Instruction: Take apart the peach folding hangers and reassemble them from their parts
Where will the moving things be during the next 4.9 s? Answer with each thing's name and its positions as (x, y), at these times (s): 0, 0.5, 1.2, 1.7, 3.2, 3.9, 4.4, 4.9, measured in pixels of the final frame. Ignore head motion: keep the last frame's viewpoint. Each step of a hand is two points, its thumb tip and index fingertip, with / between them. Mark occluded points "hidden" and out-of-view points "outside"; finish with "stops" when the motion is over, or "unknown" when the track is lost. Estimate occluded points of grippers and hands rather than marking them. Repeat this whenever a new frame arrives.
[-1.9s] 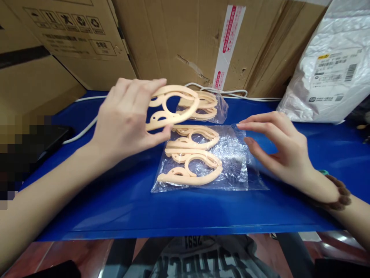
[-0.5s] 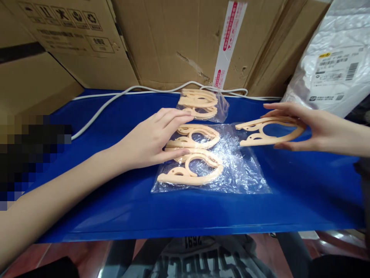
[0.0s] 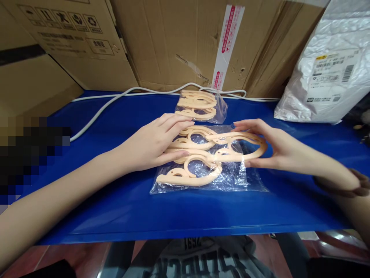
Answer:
peach folding hanger: (236, 147) (218, 153) (196, 149) (200, 145) (200, 145) (200, 145) (245, 113) hidden
clear plastic bag: (209, 162) (208, 161) (208, 160) (208, 160) (207, 150) (207, 151) (248, 119) (222, 98)
bunch of peach folding hangers: (191, 158) (191, 158) (191, 158) (191, 158) (200, 148) (201, 147) (243, 112) (219, 94)
left hand: (188, 153)/(195, 125) (192, 159)/(198, 134) (194, 164)/(197, 138) (194, 164)/(198, 139) (242, 190)/(233, 187) (229, 178)/(230, 168) (271, 167)/(272, 166) (231, 108)/(236, 108)
right hand: (243, 166)/(233, 125) (243, 166)/(231, 126) (226, 151)/(221, 130) (230, 152)/(225, 129) (227, 162)/(218, 126) (236, 137)/(229, 130) (278, 104)/(276, 87) (237, 94)/(238, 91)

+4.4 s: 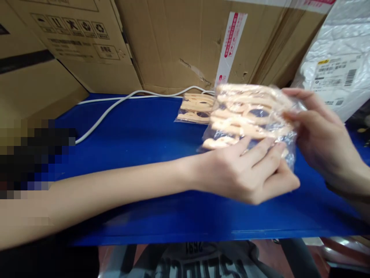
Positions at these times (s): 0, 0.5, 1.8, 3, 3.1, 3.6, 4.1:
clear plastic bag: (251, 124) (224, 102) (211, 105) (214, 103) stops
bunch of peach folding hangers: (247, 117) (222, 98) (206, 104) stops
left hand: (276, 172)/(276, 171) (233, 112)/(239, 112) (207, 126)/(218, 104) (207, 153)/(207, 134) (207, 153)/(207, 134) unknown
right hand: (281, 109)/(279, 92) (240, 97)/(240, 95) (234, 99)/(233, 96) (221, 153)/(215, 134) stops

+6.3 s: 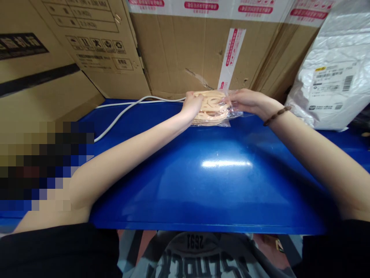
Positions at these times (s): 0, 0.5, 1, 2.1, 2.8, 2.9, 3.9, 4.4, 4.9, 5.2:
clear plastic bag: (215, 106) (211, 115) (214, 162) (151, 103) (276, 167) (283, 167) (337, 162) stops
clear plastic bag: (210, 121) (210, 121) (210, 121) (210, 121) (210, 121) (210, 121) (208, 113) (213, 113) (224, 94) (224, 128)
bunch of peach folding hangers: (211, 107) (209, 115) (214, 161) (226, 161) stops
bunch of peach folding hangers: (208, 120) (208, 120) (208, 120) (208, 120) (208, 120) (208, 120) (206, 113) (210, 112) (221, 94) (224, 128)
left hand: (202, 97)/(201, 93) (190, 102)/(184, 90) (191, 136)/(193, 134) (101, 70)/(93, 52) (225, 154)/(229, 149) (222, 154)/(229, 154) (196, 108)/(193, 107) (202, 101)/(199, 95) (203, 90)/(203, 70) (204, 119)/(209, 112)
right hand: (218, 102)/(218, 100) (216, 117)/(217, 106) (223, 151)/(226, 132) (231, 145)/(235, 135) (250, 110)/(256, 114) (261, 106)/(265, 111) (280, 128)/(275, 125) (233, 114)/(226, 106) (240, 95)/(232, 100) (236, 119)/(229, 116)

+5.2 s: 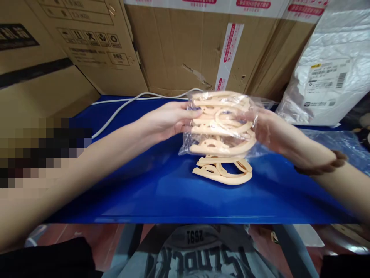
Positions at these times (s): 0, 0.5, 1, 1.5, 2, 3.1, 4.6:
clear plastic bag: (223, 124) (162, 129) (167, 96) (193, 111) (166, 117) (161, 122) (161, 122)
bunch of peach folding hangers: (223, 124) (230, 142) (227, 146) (225, 146) stops
peach folding hanger: hidden (235, 161) (250, 203) (250, 203) (250, 203) (269, 209) (257, 162)
left hand: (203, 115)/(208, 108) (152, 117)/(159, 98) (132, 98)/(142, 75) (172, 109)/(170, 92) (152, 113)/(144, 92) (239, 178)/(252, 156) (217, 133)/(223, 144)
right hand: (235, 115)/(227, 112) (240, 128)/(235, 128) (235, 128)/(235, 133) (232, 131)/(233, 126) (233, 130)/(235, 124) (265, 204)/(266, 180) (260, 168)/(260, 174)

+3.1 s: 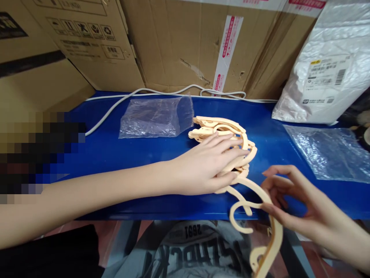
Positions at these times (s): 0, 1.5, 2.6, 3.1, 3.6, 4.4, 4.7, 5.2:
clear plastic bag: (157, 117) (157, 117) (157, 117) (157, 117) (159, 117) (162, 118) (160, 117) (159, 80)
peach folding hanger: (265, 205) (254, 158) (231, 157) (228, 154) (223, 131) (221, 129) stops
left hand: (236, 174)/(249, 153) (213, 129)/(220, 140) (218, 176)/(226, 135) (219, 175)/(227, 133) (175, 121)/(168, 103) (160, 108)/(141, 94) (156, 105)/(137, 90) (122, 73)/(113, 70)
right hand: (261, 200)/(263, 176) (257, 164)/(257, 170) (242, 172)/(256, 125) (230, 177)/(222, 135) (220, 142)/(217, 115) (227, 135)/(223, 116) (231, 130)/(225, 118) (234, 118)/(233, 101)

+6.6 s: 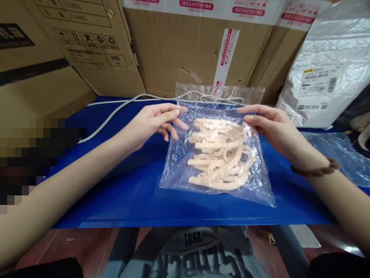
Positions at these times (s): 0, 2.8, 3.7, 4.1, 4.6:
clear plastic bag: (219, 147) (329, 151) (333, 151) stops
left hand: (181, 111)/(188, 111) (185, 120)/(188, 115) (186, 134)/(186, 122) stops
right hand: (244, 117)/(235, 113) (295, 159)/(287, 146) (241, 134)/(235, 125) (235, 133)/(231, 125) (235, 134)/(231, 126)

